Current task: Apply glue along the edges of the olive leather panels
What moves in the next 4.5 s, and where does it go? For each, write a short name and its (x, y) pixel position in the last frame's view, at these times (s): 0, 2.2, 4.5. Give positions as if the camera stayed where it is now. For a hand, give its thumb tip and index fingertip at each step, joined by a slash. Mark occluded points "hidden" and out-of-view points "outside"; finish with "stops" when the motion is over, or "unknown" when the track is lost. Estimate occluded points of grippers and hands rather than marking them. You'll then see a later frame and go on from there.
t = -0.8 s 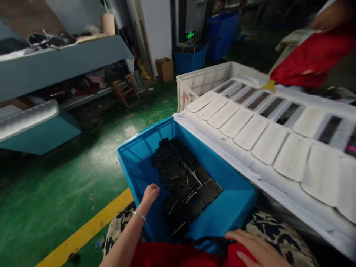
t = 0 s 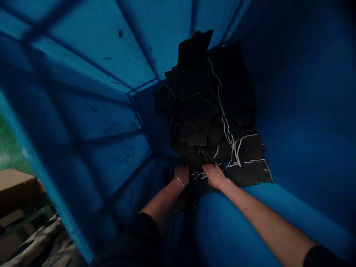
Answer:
stack of olive leather panels: (188, 190) (192, 171) (196, 188)
stack of olive leather panels: hidden (226, 175) (244, 180)
left hand: (190, 176)/(188, 171) (190, 173)/(188, 163) (194, 190)/(195, 179)
right hand: (204, 178)/(203, 171) (224, 180)/(226, 178) (252, 177)/(254, 173)

